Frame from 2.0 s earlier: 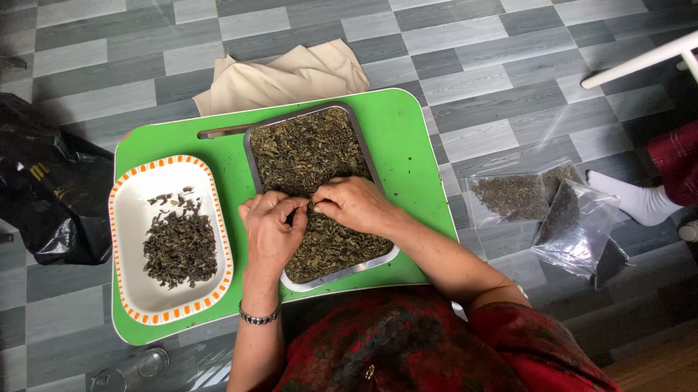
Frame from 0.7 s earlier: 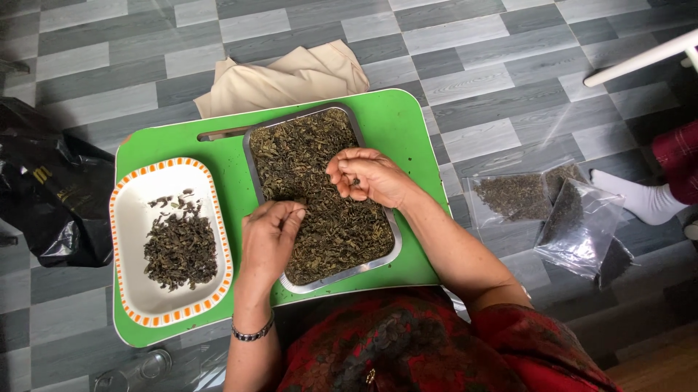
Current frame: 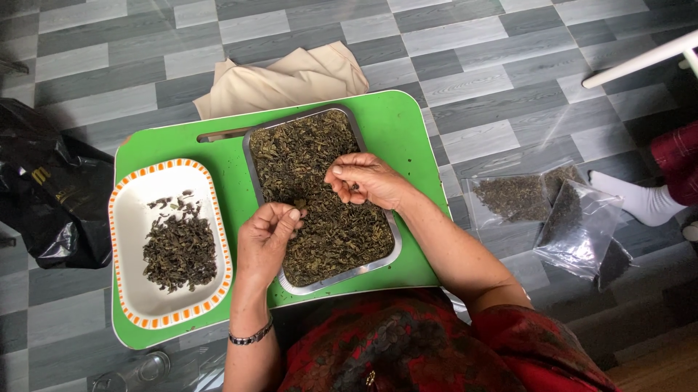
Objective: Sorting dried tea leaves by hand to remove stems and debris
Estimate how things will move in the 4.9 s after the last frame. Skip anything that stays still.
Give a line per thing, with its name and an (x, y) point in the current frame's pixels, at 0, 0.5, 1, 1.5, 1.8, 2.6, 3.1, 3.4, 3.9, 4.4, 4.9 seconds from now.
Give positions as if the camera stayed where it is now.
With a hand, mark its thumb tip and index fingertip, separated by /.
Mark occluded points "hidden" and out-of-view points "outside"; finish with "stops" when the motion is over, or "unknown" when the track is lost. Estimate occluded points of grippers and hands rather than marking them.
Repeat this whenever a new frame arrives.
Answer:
left hand: (295, 212)/(299, 216) (290, 211)/(293, 215) (313, 236)/(314, 227) (295, 230)/(300, 228) (263, 232)/(270, 223) (302, 230)/(293, 216) (302, 233)/(293, 214) (303, 232)/(298, 222) (304, 226)/(304, 224) (296, 218)/(300, 216) (298, 219)/(300, 215)
right hand: (332, 170)/(329, 178) (331, 172)/(328, 181) (331, 172)/(329, 180) (331, 171)/(329, 179) (313, 208)/(312, 212) (326, 208)/(322, 210) (319, 223)/(309, 210) (320, 221)/(311, 213) (331, 179)/(326, 181) (333, 180)/(324, 187) (341, 190)/(336, 190)

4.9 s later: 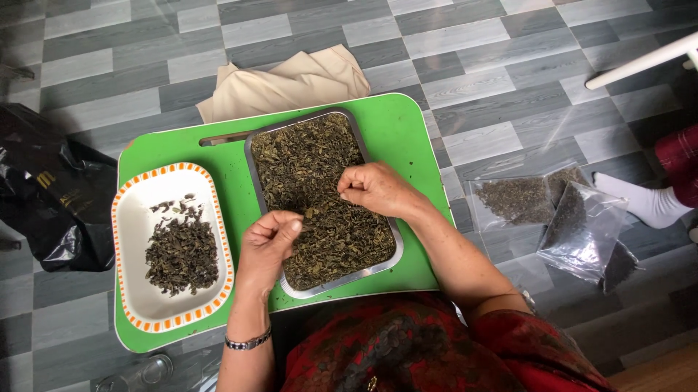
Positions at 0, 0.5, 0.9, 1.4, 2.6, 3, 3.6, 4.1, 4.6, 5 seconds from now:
left hand: (300, 222)/(302, 218) (314, 222)/(315, 213) (315, 221)/(317, 214) (306, 225)/(308, 222) (314, 217)/(320, 217) (284, 217)/(290, 214) (320, 218)/(329, 212) (348, 225)/(353, 217) (368, 214)/(367, 209) (362, 213)/(365, 208)
right hand: (343, 193)/(338, 192) (332, 216)/(330, 204) (330, 191)/(330, 190) (335, 179)/(332, 185) (340, 206)/(337, 211) (341, 216)/(333, 212) (341, 183)/(336, 184) (355, 165)/(345, 159) (359, 146)/(358, 170) (358, 146)/(358, 171)

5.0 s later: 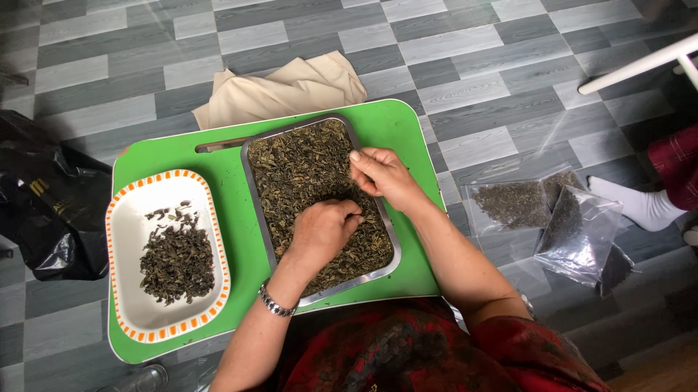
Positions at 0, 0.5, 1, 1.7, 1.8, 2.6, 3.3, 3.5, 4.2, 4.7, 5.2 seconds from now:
left hand: (358, 219)/(361, 214) (310, 213)/(303, 208) (264, 221)/(259, 218) (107, 264)/(86, 248) (60, 277)/(50, 267) (64, 298)/(107, 283) (197, 210)/(192, 203) (308, 194)/(296, 170) (300, 185)/(271, 159) (293, 183)/(270, 163) (321, 199)/(319, 200)
right hand: (354, 153)/(354, 178) (359, 166)/(370, 178) (371, 133)/(367, 143) (203, 168)/(198, 134) (278, 114)/(280, 91) (388, 90)/(396, 94) (374, 94)/(380, 97) (376, 96)/(380, 102) (342, 141)/(340, 131) (340, 143)/(338, 135) (341, 143)/(338, 137)

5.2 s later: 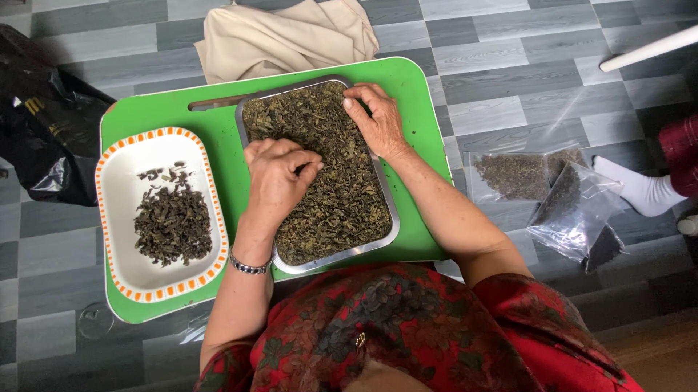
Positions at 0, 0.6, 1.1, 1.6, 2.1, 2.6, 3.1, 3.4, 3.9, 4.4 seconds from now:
left hand: (320, 161)/(318, 161) (333, 171)/(325, 167) (323, 143)/(320, 150) (278, 123)/(279, 114) (279, 122)/(288, 116) (306, 172)/(308, 169) (313, 176)/(312, 173) (307, 146)/(304, 153) (306, 153)/(298, 150) (321, 172)/(328, 170)
right hand: (347, 100)/(344, 93) (348, 97)/(343, 92) (355, 118)/(355, 115) (319, 171)/(319, 171) (316, 171)/(315, 168) (327, 152)/(326, 148) (337, 132)/(327, 135) (343, 172)/(332, 173) (337, 168)/(337, 173) (348, 176)/(348, 178)

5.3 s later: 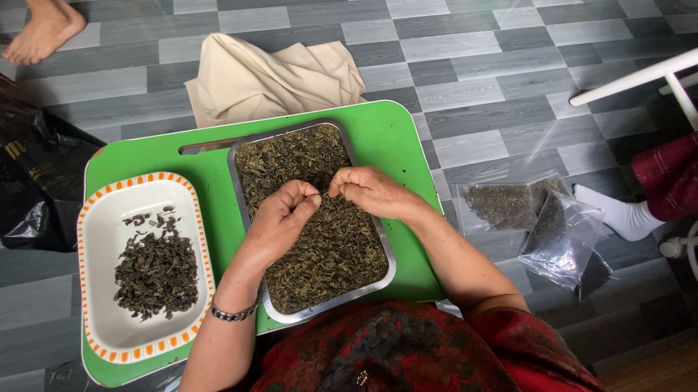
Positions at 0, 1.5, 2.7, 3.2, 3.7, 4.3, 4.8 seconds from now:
left hand: (316, 199)/(320, 200) (320, 218)/(320, 209) (321, 216)/(326, 211) (314, 219)/(318, 220) (315, 217)/(319, 206) stops
right hand: (343, 187)/(333, 194) (343, 163)/(345, 185) (339, 196)/(336, 202) (337, 185)/(335, 195) (344, 207)/(326, 199) (341, 197)/(336, 200) (338, 216)/(336, 214)

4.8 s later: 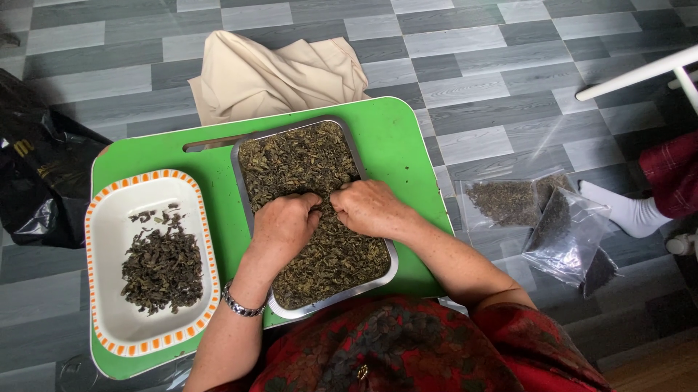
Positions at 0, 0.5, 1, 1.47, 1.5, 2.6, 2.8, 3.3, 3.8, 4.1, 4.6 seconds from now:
left hand: (316, 215)/(319, 205) (323, 215)/(323, 211) (320, 215)/(320, 212) (319, 208)/(319, 210) (317, 206)/(319, 209) (319, 185)/(323, 190) (321, 185)/(325, 187) (321, 187)/(324, 186) (295, 178)/(300, 171) (295, 177)/(307, 171) (278, 173)/(299, 179)
right hand: (340, 213)/(338, 211) (325, 200)/(326, 200) (331, 183)/(329, 184) (339, 182)/(338, 178) (339, 181)/(338, 177) (326, 192)/(327, 192) (326, 191)/(330, 193) (328, 191)/(334, 194) (338, 189)/(338, 185) (324, 184)/(325, 177) (279, 188)/(286, 185)

